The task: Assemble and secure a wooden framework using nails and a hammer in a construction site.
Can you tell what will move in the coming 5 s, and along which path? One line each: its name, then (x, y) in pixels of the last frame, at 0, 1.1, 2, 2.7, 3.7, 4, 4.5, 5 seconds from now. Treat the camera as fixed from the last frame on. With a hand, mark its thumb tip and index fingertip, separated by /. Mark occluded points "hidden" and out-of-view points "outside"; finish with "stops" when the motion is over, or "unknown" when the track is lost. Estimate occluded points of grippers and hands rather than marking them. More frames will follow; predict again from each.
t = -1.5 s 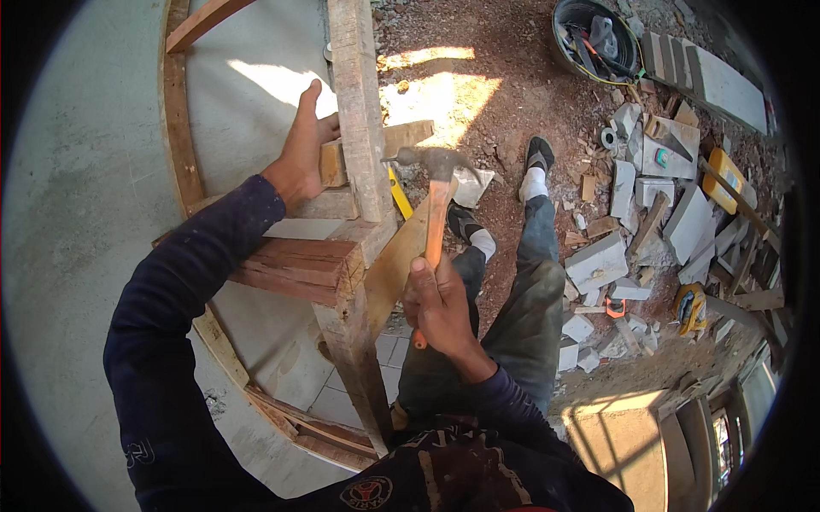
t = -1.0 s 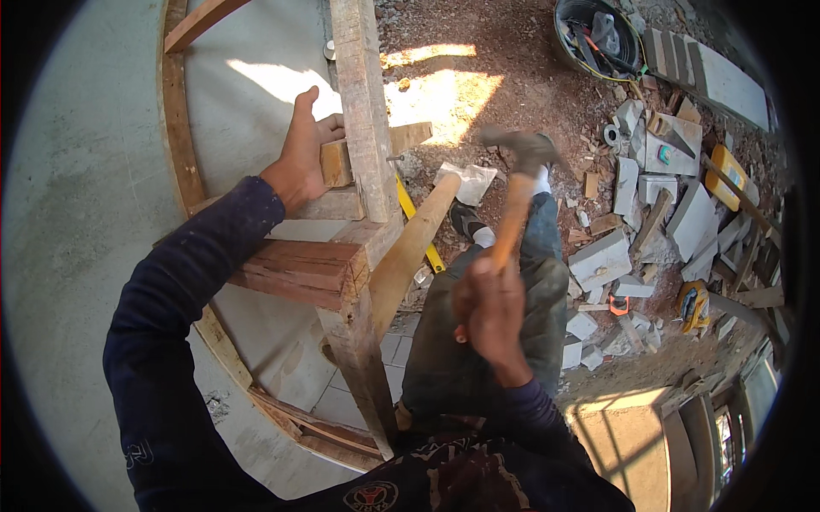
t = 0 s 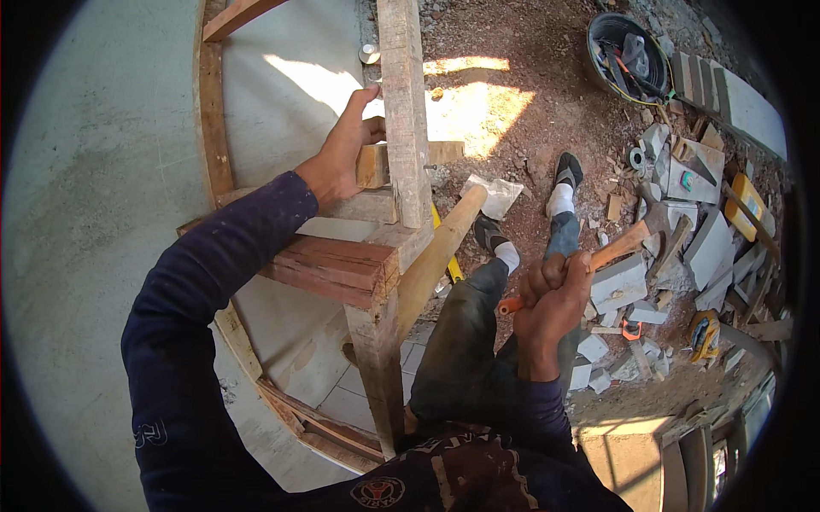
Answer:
claw hammer with orange handle: (612, 250) (555, 224) (452, 231) (569, 265) (647, 270) (480, 229) (639, 256) (478, 242)
left hand: (372, 87)/(406, 128) (386, 98)/(391, 135) (412, 125)/(397, 147) (413, 125)/(389, 143) (407, 123)/(386, 146) (403, 125)/(380, 145) (409, 124)/(388, 148) (410, 122)/(388, 143)
right hand: (583, 251)/(566, 268) (532, 236)/(527, 260) (471, 272)/(462, 286) (527, 274)/(500, 280) (577, 248)/(554, 261) (508, 263)/(496, 288) (588, 249)/(565, 266) (552, 267)/(525, 278)

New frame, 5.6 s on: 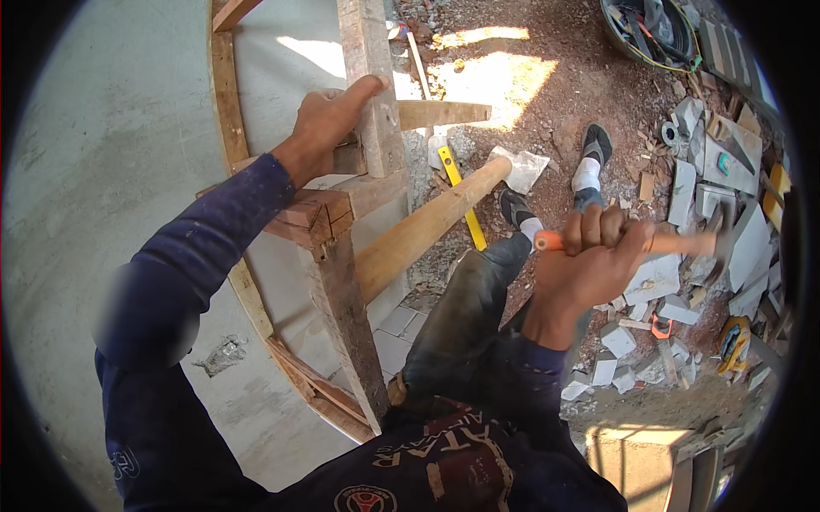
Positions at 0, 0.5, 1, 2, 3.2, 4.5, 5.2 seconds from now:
claw hammer with orange handle: (660, 242) (512, 184) (412, 185) (412, 193) (405, 193) (413, 190) (679, 271)
short pale wooden post: (420, 114) (416, 118) (407, 114) (395, 116) (390, 116) stops
left hand: (386, 83)/(366, 109) (383, 98)/(367, 121) (349, 127)/(366, 102) (354, 112)/(357, 103) (372, 98)/(331, 127) (371, 94)/(325, 127) (368, 89)/(323, 128)
right hand: (590, 210)/(563, 226) (491, 205)/(486, 221) (409, 220)/(408, 236) (487, 246)/(469, 253) (392, 239)/(387, 239) (469, 220)/(464, 218) (571, 214)/(545, 216)

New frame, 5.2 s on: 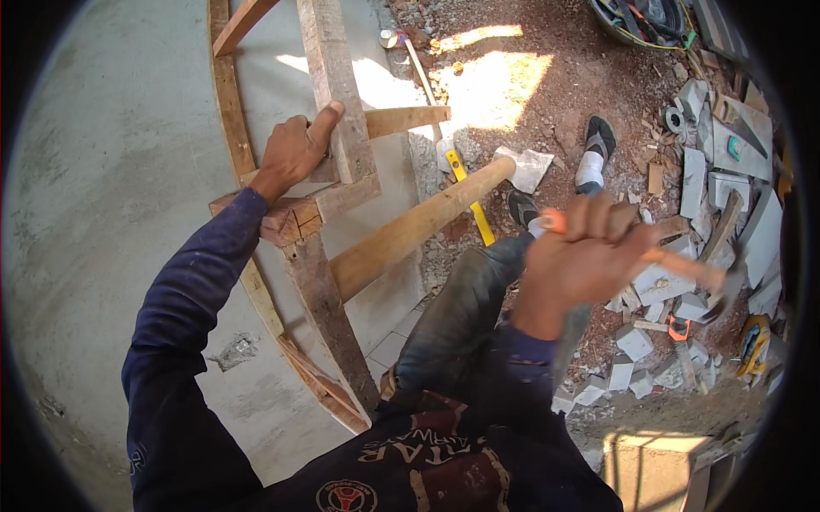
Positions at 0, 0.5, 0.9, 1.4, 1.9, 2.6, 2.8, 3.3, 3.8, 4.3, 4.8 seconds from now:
claw hammer with orange handle: (666, 260) (378, 199) (514, 174) (481, 161) (655, 143) outside outside (272, 98) (286, 103) (249, 115) (279, 84)
short pale wooden post: (387, 120) (381, 121) (377, 139) (372, 66) stops
left hand: (335, 105)/(306, 144) (336, 109)/(319, 131) (304, 118)/(308, 151) (261, 173)/(254, 169) (255, 167)/(244, 164) (275, 182)/(265, 183) (255, 182)/(247, 186) (436, 137)/(443, 126) (462, 144)/(456, 128) (490, 89)/(484, 111) (474, 88)/(470, 102)
right hand: (532, 205)/(507, 209) (397, 230)/(402, 231) (511, 195)/(504, 217) (484, 186)/(493, 204) (665, 186)/(670, 203) outside outside (248, 83)/(265, 66) (268, 86)/(269, 77) (259, 99)/(261, 95) (274, 78)/(273, 74)

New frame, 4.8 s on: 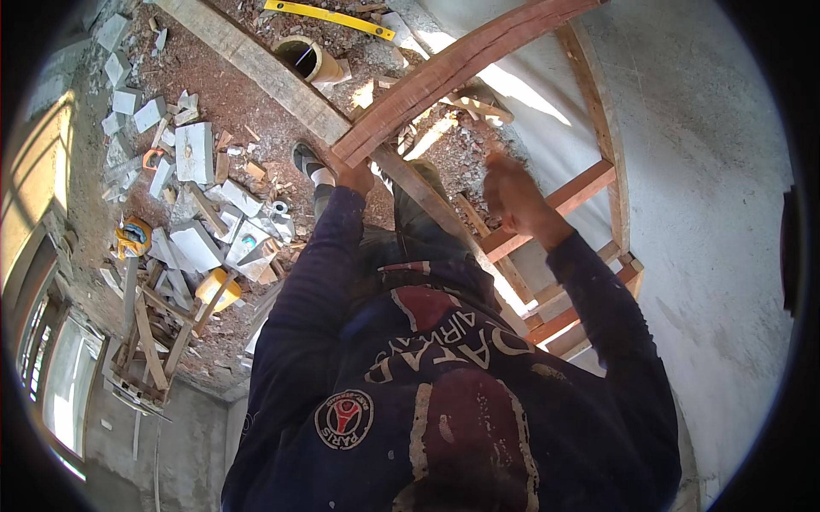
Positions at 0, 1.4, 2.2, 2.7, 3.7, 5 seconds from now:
claw hammer with orange handle: (492, 147) (507, 135) (470, 136) (474, 189) (303, 190) (342, 158)
black tool bucket: (346, 260) (346, 260) (346, 260) (346, 260) (346, 260) (334, 238)
left hand: (360, 158)/(358, 143) (344, 144)/(331, 132) (323, 145)/(334, 137) (328, 129)/(327, 124) (296, 205)/(295, 201) (335, 163)/(335, 155)
right hand: (499, 154)/(497, 161) (494, 158)/(492, 174) (467, 191)/(468, 200) (461, 210)/(458, 206) (271, 210)/(272, 198) (302, 259)/(301, 257)

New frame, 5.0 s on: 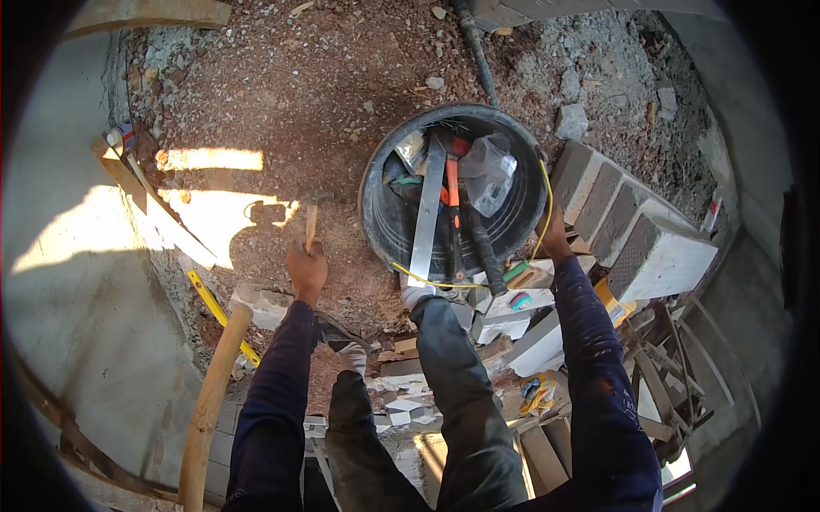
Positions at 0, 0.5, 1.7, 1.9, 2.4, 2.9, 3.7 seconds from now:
claw hammer with orange handle: (311, 230) (343, 261) hidden hidden hidden hidden hidden
black tool bucket: (454, 195) (471, 203) (471, 203) (471, 203) (471, 203) hidden hidden
left hand: (320, 241)/(314, 243) (363, 295)/(346, 265) (311, 411)/(302, 407) (430, 421)/(423, 416) (501, 469)/(503, 460) (532, 406)/(531, 404) (585, 394)/(590, 389)
right hand: (538, 201)/(536, 199) (508, 313)/(516, 316) (374, 482)/(350, 462) (353, 481)/(338, 467) (352, 500)/(351, 485) (419, 467)/(420, 463) (531, 451)/(530, 449)

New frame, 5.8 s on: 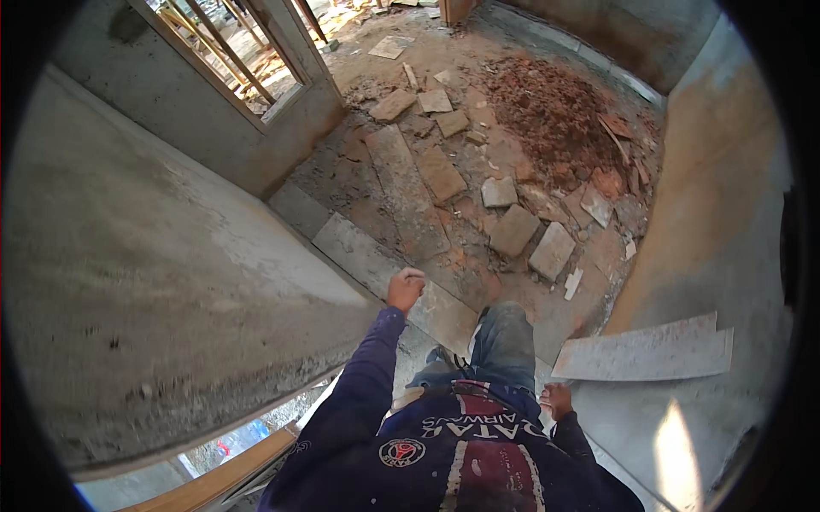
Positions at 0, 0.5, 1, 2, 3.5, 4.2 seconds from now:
wide weathered wooden plank: hidden hidden hidden (219, 51) (224, 106) (219, 98)
long rough wooden board: hidden hidden hidden hidden (228, 107) (224, 86)
left hand: (422, 282)/(424, 277) (401, 262)/(399, 261) (381, 154)/(383, 154) (310, 42)/(309, 48) (242, 109)/(247, 116) (236, 102)/(240, 108)
right hand: (547, 385)/(544, 385) (574, 222)/(576, 221) (485, 66)/(485, 68) (307, 19)/(309, 22) (238, 102)/(234, 107) (231, 84)/(225, 95)

